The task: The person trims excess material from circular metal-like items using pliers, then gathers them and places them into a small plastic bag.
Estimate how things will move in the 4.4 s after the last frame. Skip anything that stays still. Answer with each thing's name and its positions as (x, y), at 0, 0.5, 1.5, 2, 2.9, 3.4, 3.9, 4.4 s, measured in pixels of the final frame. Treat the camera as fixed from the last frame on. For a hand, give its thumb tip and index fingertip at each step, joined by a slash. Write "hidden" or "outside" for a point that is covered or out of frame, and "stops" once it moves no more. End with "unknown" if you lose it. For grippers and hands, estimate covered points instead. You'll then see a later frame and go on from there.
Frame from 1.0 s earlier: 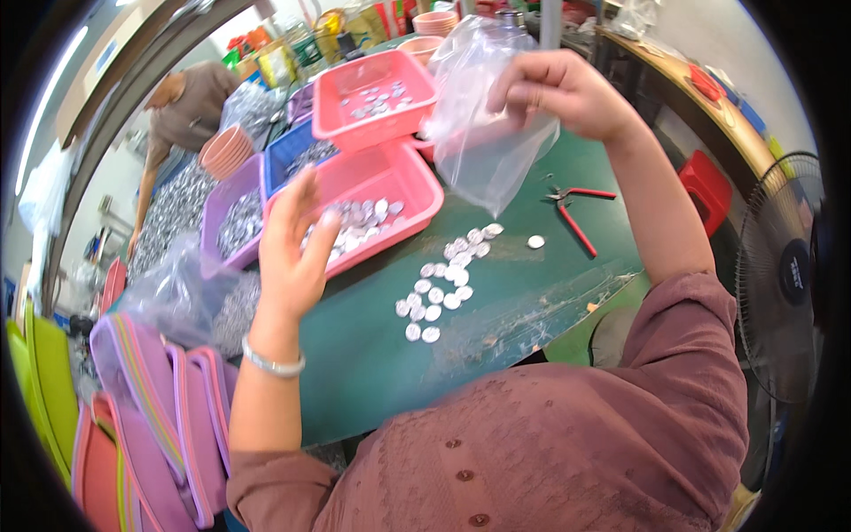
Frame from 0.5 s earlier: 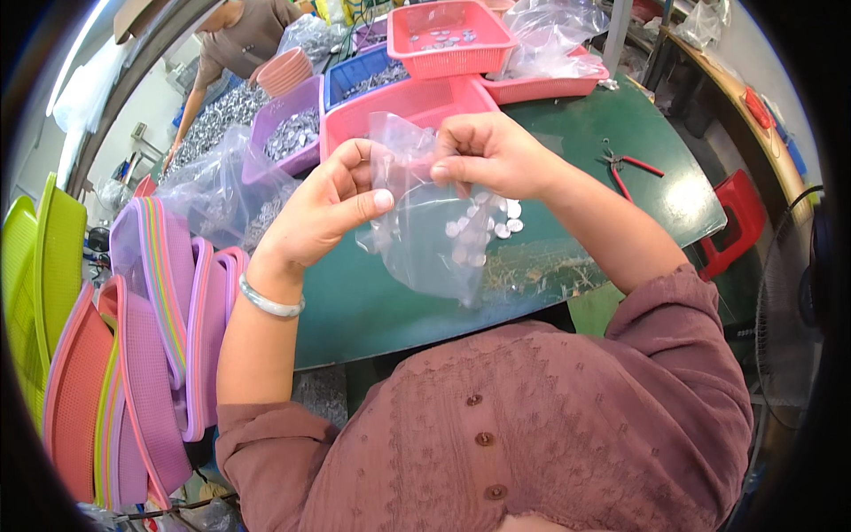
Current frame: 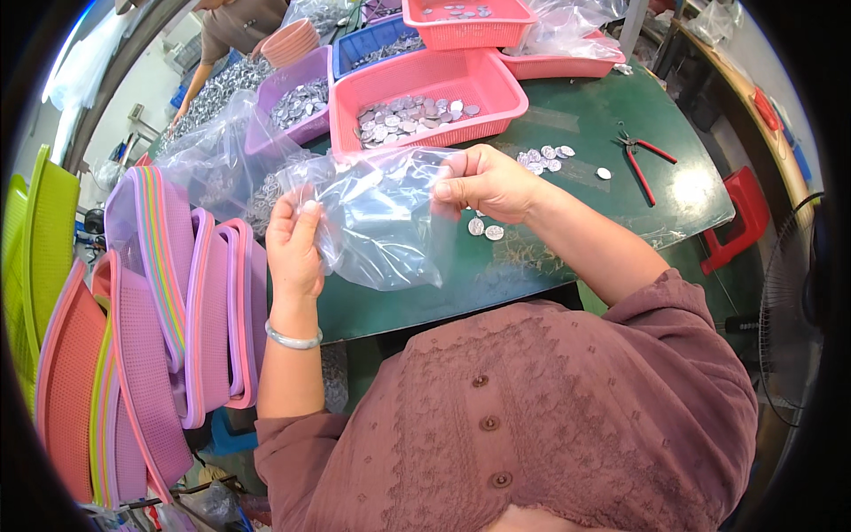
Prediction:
small clear plastic bag: (379, 219) (375, 240) (383, 234) (351, 225) (343, 200) (344, 213) (319, 233) (337, 227)
pink plastic mesh basket: (425, 104) (425, 104) (425, 104) (425, 104) (425, 104) (429, 111) (420, 112) (444, 104)
pile of silver metal discs: (412, 120) (412, 120) (412, 120) (412, 120) (398, 131) (414, 127) (412, 130) (442, 129)
left hand: (313, 202)/(312, 187) (386, 259)/(420, 236) (373, 236)/(369, 235) (360, 235)/(364, 221) (356, 206)/(360, 198) (355, 218)/(358, 211) (318, 238)/(320, 234) (327, 217)/(332, 210)
right hand: (439, 187)/(439, 197) (375, 200)/(395, 221) (427, 211)/(435, 218) (458, 101)/(462, 88) (395, 153)/(374, 124) (499, 100)/(493, 99) (501, 118)/(485, 92) (542, 96)/(526, 64)

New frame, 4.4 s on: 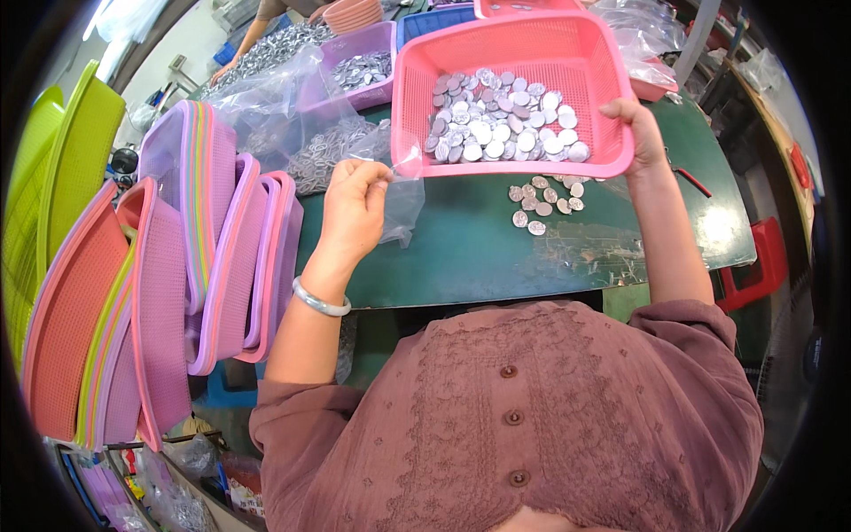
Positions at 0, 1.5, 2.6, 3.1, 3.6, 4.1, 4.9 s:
small clear plastic bag: (388, 193) (355, 226) (385, 215) (359, 222) (349, 223) (363, 204) (343, 209)
pink plastic mesh basket: (509, 96) (504, 112) (494, 72) (428, 93) (426, 96) (476, 75) (440, 106)
pile of silver metal discs: (503, 120) (462, 142) (482, 91) (401, 139) (390, 147) (441, 103) (396, 154)
left hand: (380, 181)/(386, 176) (370, 210)/(381, 200) (411, 172)/(408, 144) (401, 196)/(383, 156) (382, 196)/(359, 160) (393, 161)/(366, 119) (387, 199)/(353, 159)
right hand: (603, 107)/(591, 74) (600, 113)/(589, 78) (568, 46)/outside (478, 66)/(475, 7) (479, 66)/(481, 11) (548, 34)/outside (502, 57)/(488, 5)

